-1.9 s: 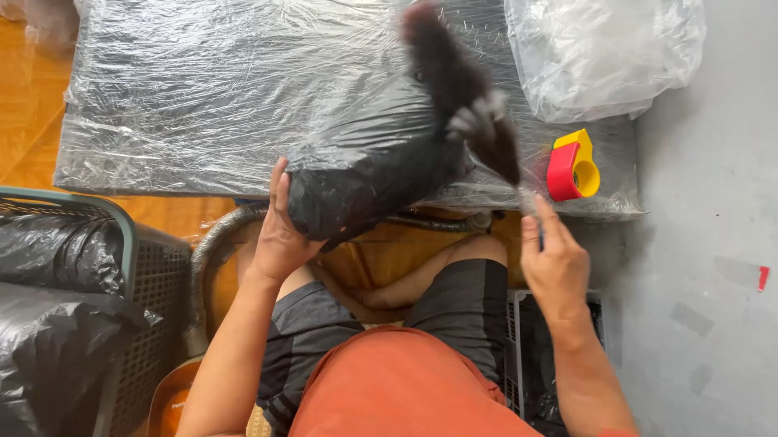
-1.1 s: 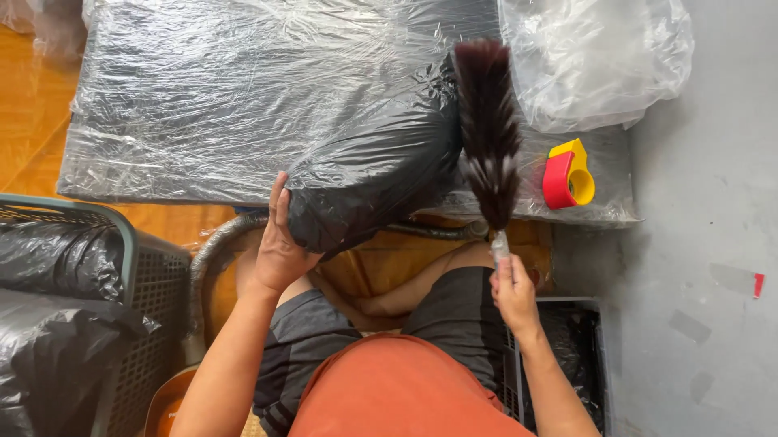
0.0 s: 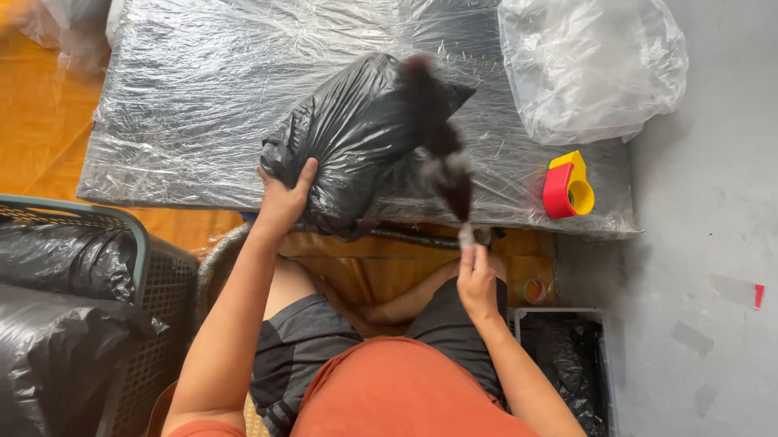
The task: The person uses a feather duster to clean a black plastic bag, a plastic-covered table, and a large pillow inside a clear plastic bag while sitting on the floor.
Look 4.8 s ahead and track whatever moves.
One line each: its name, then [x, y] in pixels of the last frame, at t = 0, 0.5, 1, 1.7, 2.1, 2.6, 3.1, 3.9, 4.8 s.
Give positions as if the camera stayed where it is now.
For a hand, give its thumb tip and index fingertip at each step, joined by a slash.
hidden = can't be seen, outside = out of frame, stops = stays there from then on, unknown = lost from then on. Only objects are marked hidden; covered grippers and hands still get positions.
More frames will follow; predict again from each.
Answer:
dark feather duster: [445, 158] [435, 131] [401, 83] [242, 122] [244, 121] [246, 109] [183, 170] [404, 135] [407, 142]
stuffed black plastic bag: [353, 140] [334, 117] [332, 124] [343, 108] [338, 111] [332, 97] [317, 107] [305, 173] [299, 166]
left hand: [329, 156]/[265, 165] [285, 163]/[321, 173] [293, 157]/[318, 185] [304, 172]/[302, 206] [300, 189]/[303, 170] [326, 187]/[286, 171] [316, 198]/[297, 178] [287, 242]/[251, 228] [281, 234]/[256, 225]
right hand: [468, 250]/[465, 249] [438, 235]/[427, 234] [400, 193]/[418, 202] [336, 195]/[359, 195] [334, 194]/[352, 189] [322, 190]/[333, 175] [322, 229]/[362, 220] [455, 219]/[447, 233] [449, 242]/[439, 248]

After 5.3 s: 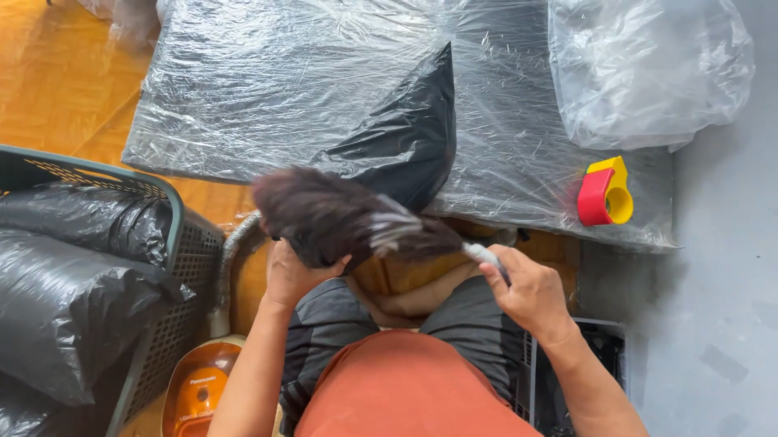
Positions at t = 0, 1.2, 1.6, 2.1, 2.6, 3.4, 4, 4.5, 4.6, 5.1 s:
dark feather duster: [377, 226] [354, 231] [353, 216] [476, 174] [473, 157] [540, 128] [509, 177] [599, 178] [577, 163] [516, 225]
stuffed black plastic bag: [387, 155] [373, 147] [367, 140] [359, 165] [360, 203] [368, 200] [415, 179] [432, 203] [430, 205] [410, 199]
left hand: [353, 263]/[309, 237] [315, 185]/[338, 207] [289, 190]/[328, 193] [288, 206]/[324, 203] [274, 229]/[304, 232] [321, 239]/[305, 228] [375, 219]/[354, 168] [388, 261]/[359, 209] [389, 263]/[361, 207] [364, 258]/[333, 219]
right hand: [478, 266]/[485, 254] [436, 275]/[436, 267] [417, 271]/[408, 272] [471, 251]/[445, 261] [528, 237]/[514, 257] [554, 240]/[542, 228] [553, 289]/[551, 271] [602, 281]/[600, 268] [584, 287]/[571, 276] [532, 285]/[513, 282]

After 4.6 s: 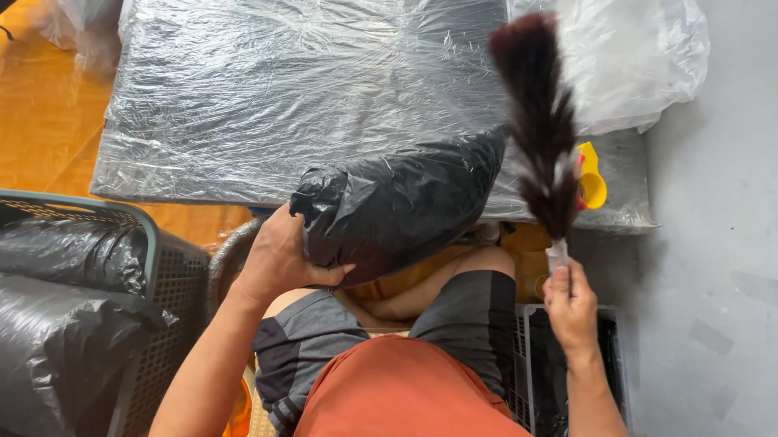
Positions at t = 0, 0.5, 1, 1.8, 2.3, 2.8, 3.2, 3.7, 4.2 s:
dark feather duster: [545, 146] [492, 214] [478, 186] [416, 127] [391, 100] [383, 105] [389, 101] [379, 90] [384, 139]
stuffed black plastic bag: [396, 206] [380, 201] [357, 186] [360, 167] [374, 161] [367, 160] [370, 158] [376, 145] [372, 101]
left hand: [362, 269]/[327, 217] [339, 266]/[304, 230] [307, 222]/[298, 209] [314, 164]/[311, 186] [331, 163]/[347, 196] [323, 222]/[253, 209] [377, 244]/[345, 187] [354, 200]/[336, 175] [355, 192]/[288, 136]
right hand: [563, 269]/[551, 258] [513, 271]/[496, 270] [483, 277]/[466, 272] [403, 258]/[430, 237] [371, 221]/[413, 183] [366, 215]/[401, 184] [363, 212]/[403, 179] [358, 218]/[403, 168] [439, 228]/[441, 211]

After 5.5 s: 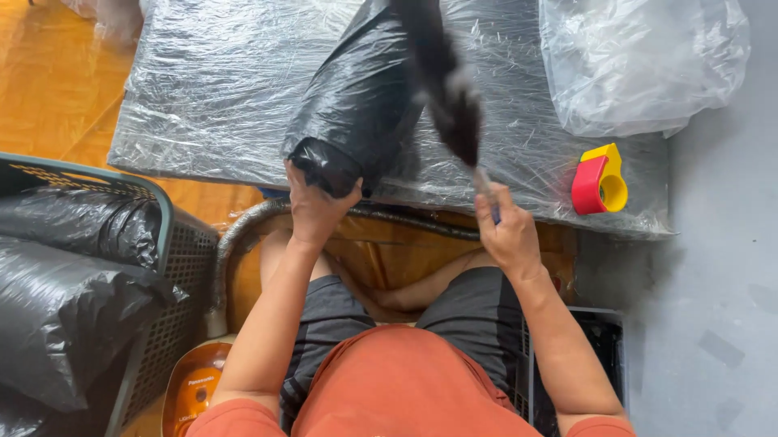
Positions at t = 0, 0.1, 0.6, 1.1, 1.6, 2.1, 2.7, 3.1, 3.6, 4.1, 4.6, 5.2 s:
dark feather duster: [447, 85] [378, 159] [466, 120] [434, 96] [386, 54] [347, 86] [452, 134] [477, 123] [482, 108] [511, 137] [448, 139] [398, 191]
stuffed black plastic bag: [359, 100] [386, 84] [364, 98] [335, 99] [326, 91] [368, 111] [363, 123] [372, 147] [375, 137] [376, 132] [373, 135] [416, 131]
left hand: [363, 182]/[295, 153] [371, 193]/[305, 157] [353, 182]/[287, 147] [305, 131]/[297, 144] [314, 136]/[309, 149] [323, 124]/[307, 156] [334, 135]/[305, 146] [336, 175]/[315, 167] [337, 177]/[317, 167] [336, 163]/[315, 158] [343, 167]/[319, 161] [378, 223]/[332, 194]
right hand: [477, 197]/[479, 190] [469, 211]/[475, 196] [488, 187]/[483, 202] [425, 192]/[432, 203] [346, 163]/[376, 162] [359, 190]/[382, 195] [463, 234]/[466, 244] [518, 204]/[509, 224] [505, 197]/[501, 217] [491, 228]/[476, 241] [478, 231]/[472, 237] [494, 237]/[499, 214]

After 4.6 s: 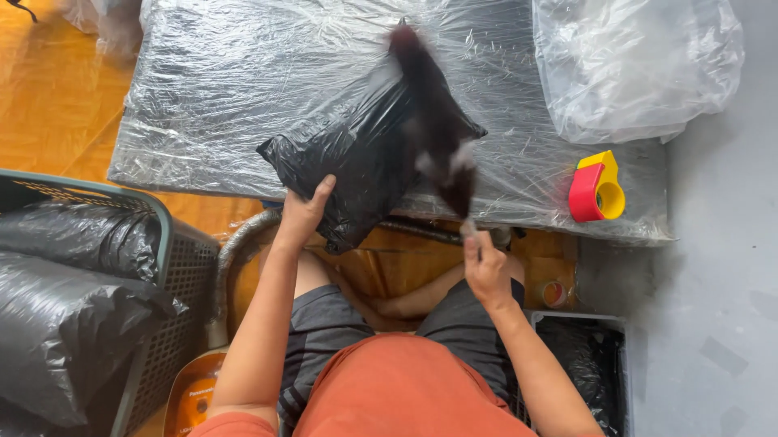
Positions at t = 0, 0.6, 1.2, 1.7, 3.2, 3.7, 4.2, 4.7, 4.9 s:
dark feather duster: [440, 146] [391, 199] [568, 114] [556, 117] [521, 112] stops
stuffed black plastic bag: [365, 143] [406, 138] [408, 167] [401, 159] [305, 161] [23, 219] [21, 229] [58, 246] [58, 246]
left hand: [335, 176]/[311, 170] [371, 231]/[325, 203] [376, 251]/[337, 214] [378, 245]/[326, 198] [228, 280]/[256, 251] [139, 244]/[77, 282] [48, 285]/[82, 230] [197, 231]/[203, 231] [317, 203]/[305, 194]
right hand: [471, 237]/[465, 242] [486, 243]/[491, 220] [564, 228]/[572, 211] [546, 214]/[547, 206] [411, 297]/[411, 285] [416, 293]/[418, 283] [411, 293]/[414, 283] [441, 249]/[440, 239] [458, 214]/[465, 203]

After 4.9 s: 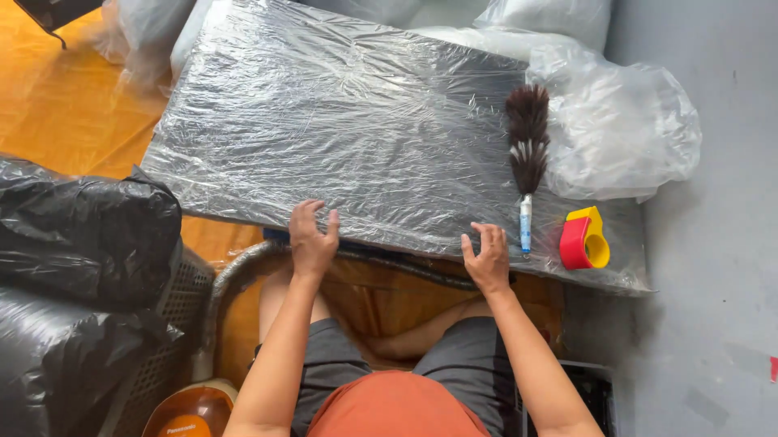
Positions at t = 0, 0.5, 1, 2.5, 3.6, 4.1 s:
left hand: [334, 212]/[323, 202] [356, 215]/[341, 198] [356, 215]/[340, 196] [359, 210]/[340, 193] [416, 116]/[409, 126] [419, 93]/[415, 97]
right hand: [463, 235]/[471, 225] [461, 229]/[468, 220] [455, 233]/[469, 218] [461, 225]/[478, 215] [455, 210]/[471, 211] outside

